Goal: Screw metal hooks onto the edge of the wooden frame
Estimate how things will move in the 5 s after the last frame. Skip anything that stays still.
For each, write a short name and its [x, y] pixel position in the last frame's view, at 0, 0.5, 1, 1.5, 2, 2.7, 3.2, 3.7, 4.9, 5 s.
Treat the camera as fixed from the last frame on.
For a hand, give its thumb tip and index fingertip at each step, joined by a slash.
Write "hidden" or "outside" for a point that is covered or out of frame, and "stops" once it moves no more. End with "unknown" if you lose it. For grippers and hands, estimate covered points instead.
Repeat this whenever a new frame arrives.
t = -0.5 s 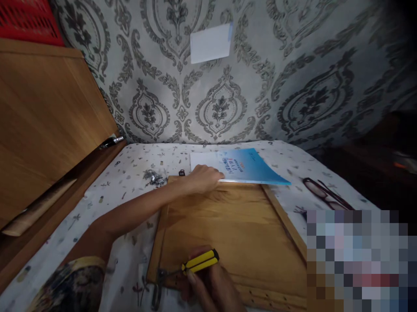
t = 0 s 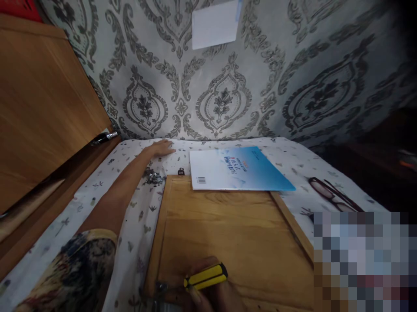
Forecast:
blue and white booklet: [237, 169] [237, 169] [237, 169] [237, 169] [237, 169] [237, 169] [233, 171] [237, 163] [125, 161] [118, 161]
left hand: [172, 151]/[171, 145] [173, 153]/[172, 145] [171, 158]/[172, 153] [155, 184]/[154, 187] [144, 207]/[150, 197] [143, 185]/[147, 186] [200, 197]/[200, 186] [200, 168]/[212, 164] unknown

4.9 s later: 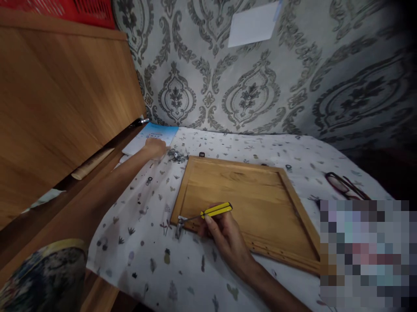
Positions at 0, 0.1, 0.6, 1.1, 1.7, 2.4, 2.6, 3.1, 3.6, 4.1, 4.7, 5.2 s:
yellow and black screwdriver: [212, 211] [212, 212] [211, 214] [211, 218] [213, 219] [214, 218] [217, 217] [211, 214] [210, 212] [198, 207] [183, 201] [180, 202]
right hand: [206, 215]/[204, 215] [206, 215]/[205, 216] [204, 219]/[205, 214] [203, 223]/[205, 215] [203, 223]/[208, 216] [206, 222]/[209, 215] [208, 220]/[211, 213] [199, 220]/[200, 215] [199, 219]/[201, 212] [187, 216]/[192, 212] [172, 210]/[185, 206] [169, 211]/[184, 204]

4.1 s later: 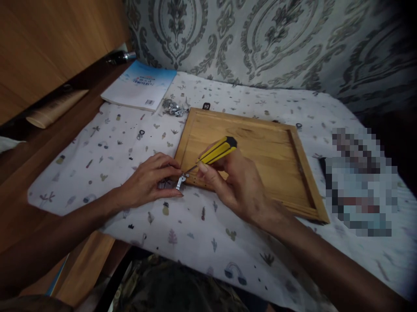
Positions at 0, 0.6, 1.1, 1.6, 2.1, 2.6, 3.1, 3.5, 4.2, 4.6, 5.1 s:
yellow and black screwdriver: [212, 154] [195, 143] [193, 143] [204, 141] [205, 143] [199, 147] [196, 146] [200, 143] stops
right hand: [197, 165]/[202, 162] [181, 155]/[195, 152] [177, 153]/[196, 148] [188, 149]/[206, 143] [183, 151]/[202, 144] [177, 158]/[200, 154] [179, 156]/[196, 151] [186, 151]/[186, 139] [184, 151]/[197, 146] [189, 146]/[181, 136] [188, 152]/[189, 142]

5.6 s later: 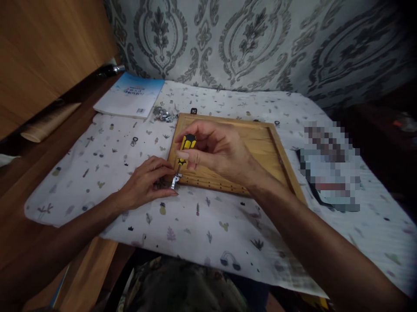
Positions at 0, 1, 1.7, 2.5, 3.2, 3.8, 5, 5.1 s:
yellow and black screwdriver: [187, 147] [186, 147] [184, 148] [184, 146] [180, 149] [197, 142] [196, 153] [195, 152]
left hand: [176, 193]/[176, 175] [177, 193]/[177, 175] [177, 193]/[176, 175] [176, 193]/[176, 175] [176, 193]/[177, 174] [177, 194]/[176, 175] [158, 122]/[168, 113] [159, 119]/[174, 110]
right hand: [175, 157]/[181, 147] [169, 161]/[186, 153] [163, 158]/[186, 155] [173, 156]/[184, 148] [172, 159]/[178, 154] [183, 145]/[196, 142] [185, 156]/[190, 161] [185, 156]/[190, 161]

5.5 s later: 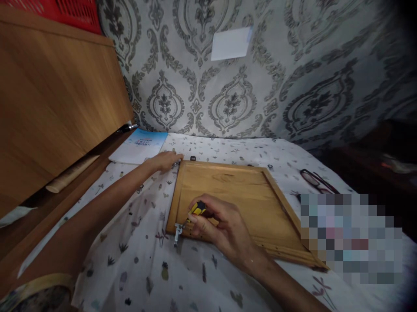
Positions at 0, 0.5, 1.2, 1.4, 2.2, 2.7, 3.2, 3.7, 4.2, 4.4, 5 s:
yellow and black screwdriver: [197, 211] [199, 209] [202, 207] [202, 207] [204, 206] [204, 207] stops
silver metal hook: [176, 162] [173, 147] [177, 150] stops
left hand: [169, 165]/[181, 161] [174, 153]/[175, 149] [174, 157]/[181, 150] [174, 159]/[181, 154] [169, 157]/[167, 155] [168, 154]/[165, 153] [166, 153]/[164, 150] [169, 157]/[167, 155] [166, 161]/[166, 162] [163, 158]/[161, 157] [174, 205]/[172, 204]
right hand: [187, 214]/[194, 221] [190, 215]/[197, 220] [193, 212]/[197, 216] [193, 212]/[198, 216] [195, 210]/[199, 215] [195, 212]/[199, 216] [195, 210]/[199, 216] [195, 210]/[199, 215] [196, 210]/[200, 216] [196, 209]/[200, 215] [194, 212]/[199, 213]

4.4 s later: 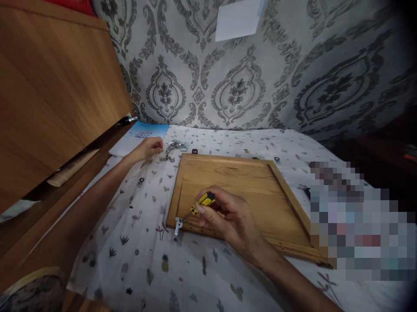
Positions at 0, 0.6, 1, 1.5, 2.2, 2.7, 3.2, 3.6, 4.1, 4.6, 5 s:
left hand: [163, 151]/[161, 151] [174, 199]/[172, 198] [179, 224]/[181, 222] [177, 225]/[181, 220] [180, 224]/[182, 223] [178, 226]/[184, 228] [178, 229]/[180, 226] [178, 227]/[179, 224] [178, 226]/[181, 224] [179, 226]/[182, 223] [178, 222]/[181, 221]
right hand: [195, 205]/[199, 211] [193, 208]/[198, 208] [191, 212]/[201, 212] [193, 213]/[202, 214] stops

